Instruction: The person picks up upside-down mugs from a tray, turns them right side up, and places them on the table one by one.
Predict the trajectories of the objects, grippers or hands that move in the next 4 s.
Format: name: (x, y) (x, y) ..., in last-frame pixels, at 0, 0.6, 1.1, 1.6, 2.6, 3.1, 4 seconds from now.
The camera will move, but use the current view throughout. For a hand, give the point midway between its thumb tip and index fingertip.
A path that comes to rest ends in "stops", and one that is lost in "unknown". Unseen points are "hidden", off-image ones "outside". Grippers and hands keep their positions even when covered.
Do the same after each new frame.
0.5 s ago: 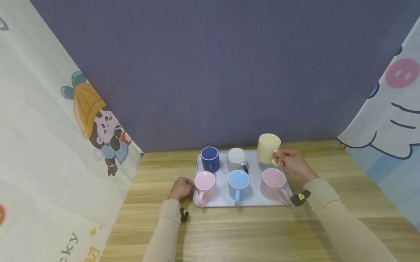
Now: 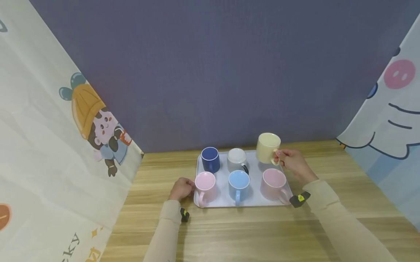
pale yellow mug: (268, 147) (265, 147) (261, 145) (261, 143) (255, 145) (248, 147) (242, 150)
left hand: (194, 190) (194, 190) (194, 190) (194, 190) (231, 164) (244, 161) (239, 162)
right hand: (278, 155) (275, 153) (275, 153) (275, 153) (269, 156) (263, 160) (252, 166)

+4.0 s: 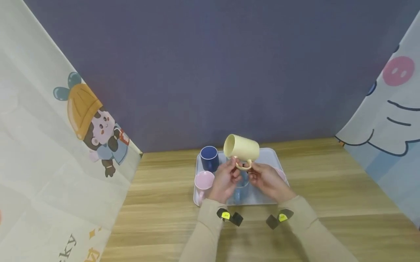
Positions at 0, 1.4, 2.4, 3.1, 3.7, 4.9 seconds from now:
pale yellow mug: (241, 148) (179, 158) stops
left hand: (238, 161) (182, 167) (183, 167) (189, 179) (202, 204) (200, 190)
right hand: (251, 165) (290, 191) stops

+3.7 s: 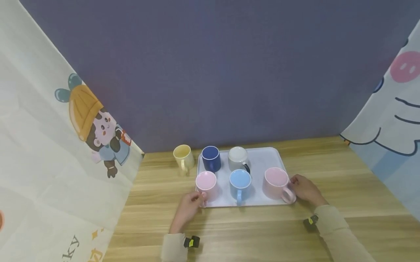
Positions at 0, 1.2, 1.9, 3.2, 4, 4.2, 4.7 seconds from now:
pink mug: (207, 185) (207, 176) (211, 158) (217, 147) (219, 148) (220, 148) (223, 147)
left hand: (207, 200) (205, 187) (210, 168) (208, 158) (212, 160) (213, 160) (217, 159)
right hand: (294, 184) (294, 184) (294, 184) (294, 184) (294, 185) (295, 182) (282, 163)

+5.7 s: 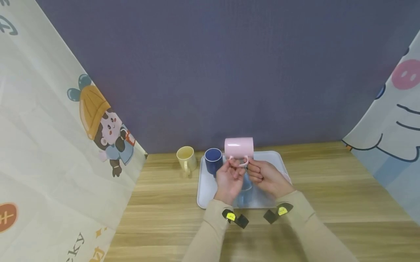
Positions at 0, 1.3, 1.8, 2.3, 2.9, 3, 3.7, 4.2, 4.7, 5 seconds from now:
pink mug: (239, 148) (263, 140) (285, 142) (295, 149) stops
left hand: (233, 162) (221, 167) (211, 179) (200, 191) stops
right hand: (252, 161) (272, 160) (290, 157) (301, 160) (302, 163) (302, 162) (303, 163) (296, 173) (292, 192) (288, 193)

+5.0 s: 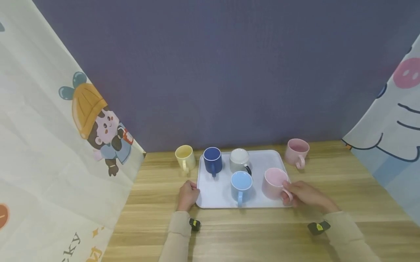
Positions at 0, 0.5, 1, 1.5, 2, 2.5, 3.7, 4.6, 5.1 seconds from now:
pink mug: (275, 183) (275, 181) (274, 181) (274, 177) (275, 163) (270, 154) (264, 150) (260, 147) (258, 149)
right hand: (287, 193) (287, 193) (286, 193) (287, 186) (286, 171) (282, 162) (277, 159) (276, 158) (273, 159)

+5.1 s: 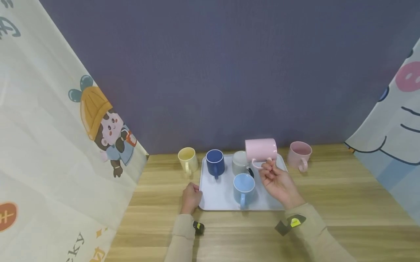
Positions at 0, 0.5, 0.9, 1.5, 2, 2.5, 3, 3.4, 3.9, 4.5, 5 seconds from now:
pink mug: (261, 151) (258, 151) (253, 151) (248, 152) (246, 154) (244, 154) (233, 157) (201, 158) (170, 166) (174, 173) (173, 173)
left hand: (201, 193) (215, 183) (238, 171) (243, 168) (241, 168) (241, 169) (232, 169) (206, 171) (180, 178) (179, 183) (179, 181)
right hand: (275, 161) (272, 161) (268, 162) (262, 165) (260, 167) (257, 168) (267, 177) (294, 184) (298, 191) stops

